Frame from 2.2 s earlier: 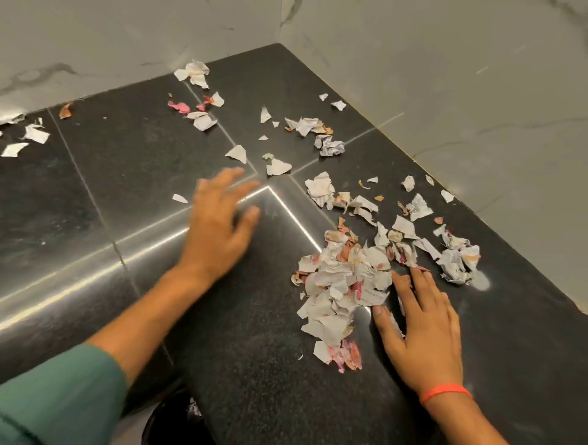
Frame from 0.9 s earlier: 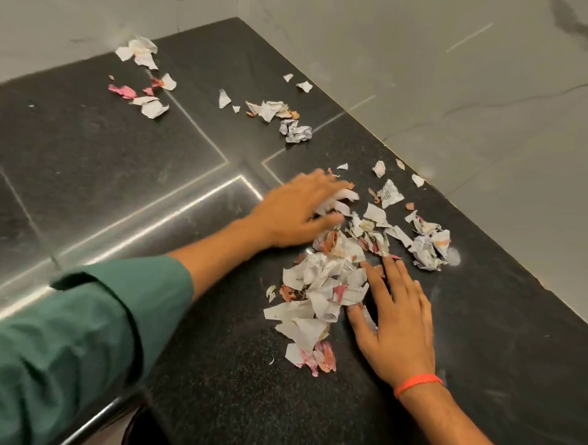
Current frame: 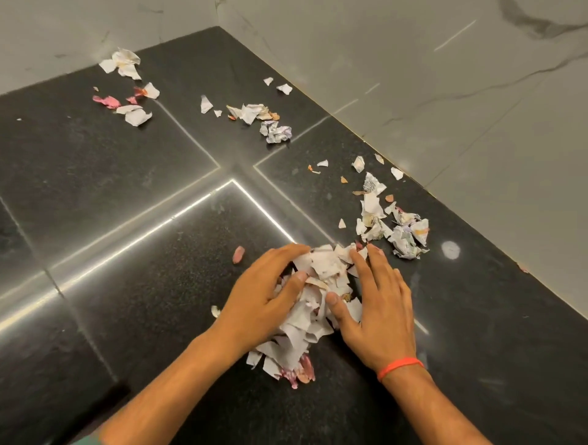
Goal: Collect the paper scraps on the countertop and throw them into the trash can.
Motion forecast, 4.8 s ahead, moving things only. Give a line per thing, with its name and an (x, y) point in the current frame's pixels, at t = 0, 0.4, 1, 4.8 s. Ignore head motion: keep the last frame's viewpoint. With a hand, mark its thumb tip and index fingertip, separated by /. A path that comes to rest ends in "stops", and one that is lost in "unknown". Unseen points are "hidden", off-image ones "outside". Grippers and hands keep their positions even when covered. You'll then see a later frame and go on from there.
large pile of paper scraps and peels: (303, 307) (326, 305) (316, 293) (181, 414)
left hand: (303, 271)/(310, 245) (323, 271)/(330, 243) (337, 291)/(321, 255) unknown
right hand: (332, 290)/(354, 248) (341, 287)/(352, 252) (355, 288)/(349, 256) unknown

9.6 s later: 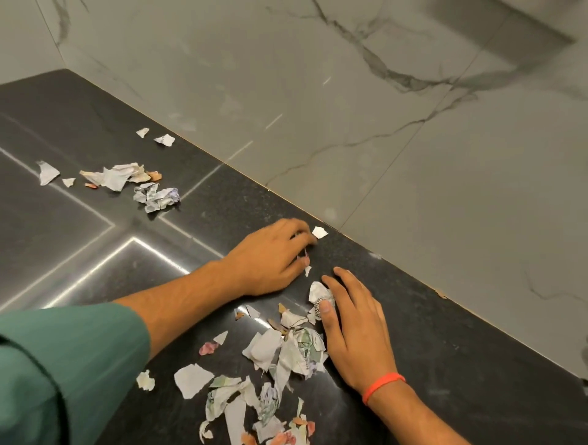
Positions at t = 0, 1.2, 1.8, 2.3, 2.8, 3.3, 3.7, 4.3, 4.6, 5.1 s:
bunch of crumpled printed paper scraps: (280, 358) (280, 358) (280, 358) (288, 402) (271, 415) (289, 419) (279, 401) (281, 414) (275, 426) (260, 417)
left hand: (309, 256)/(312, 242) (323, 251)/(323, 223) (250, 315)/(267, 287) (320, 338)/(325, 300) outside/(108, 404) (279, 438)/(275, 370) (233, 372)/(217, 318) (250, 394)/(254, 342) (252, 394)/(255, 345) (259, 398)/(255, 346)
right hand: (326, 298)/(324, 276) (321, 300)/(328, 275) (320, 302)/(326, 275) (328, 301)/(321, 274) (329, 300)/(323, 278) (331, 304)/(322, 282) (329, 301)/(322, 284) (308, 402)/(302, 350) outside/(290, 366) outside/(256, 361)

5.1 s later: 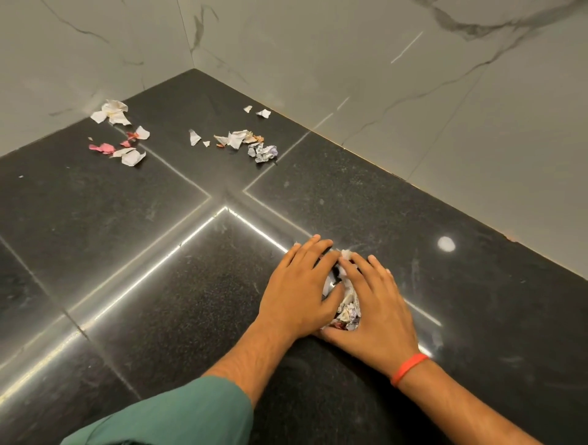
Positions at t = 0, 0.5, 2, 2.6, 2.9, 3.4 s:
bunch of crumpled printed paper scraps: (343, 298) (340, 292) (374, 320) (388, 347) (406, 351) (429, 409)
small handful of paper scraps: hidden hidden (354, 328) (311, 328) (321, 413) outside
left hand: (342, 284)/(338, 253) (334, 278)/(337, 250) (357, 333)/(361, 314) (320, 335)/(329, 316) (351, 415)/(339, 387) outside
right hand: (316, 326)/(340, 258) (343, 308)/(336, 288) (406, 318)/(397, 331) (432, 351)/(413, 355) (435, 346)/(445, 362) (410, 411)/outside

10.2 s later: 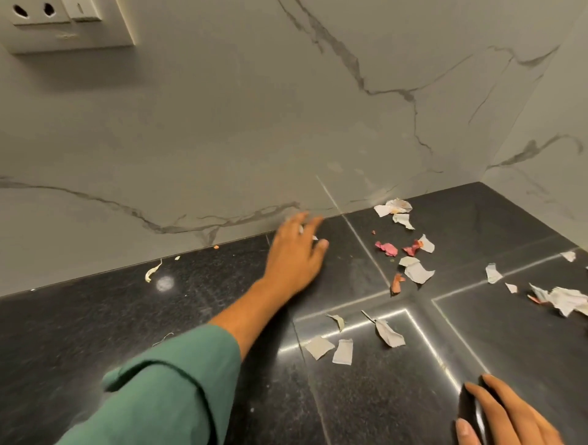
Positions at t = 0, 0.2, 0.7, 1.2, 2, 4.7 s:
bunch of white and pink scraps: (405, 242) (405, 242) (405, 242) (416, 252) (434, 355) (429, 350)
bunch of crumpled paper and orange peels: (562, 299) (562, 299) (562, 299) (562, 299) (562, 299) outside
left hand: (321, 241)/(316, 218) (336, 255)/(334, 241) (392, 211)/(383, 195) (431, 246)/(424, 225) (499, 308)/(494, 282) outside
right hand: (458, 400)/(453, 394) (468, 408)/(460, 396) (477, 407)/(465, 383) (469, 403)/(458, 385) (448, 404)/(450, 383) unknown

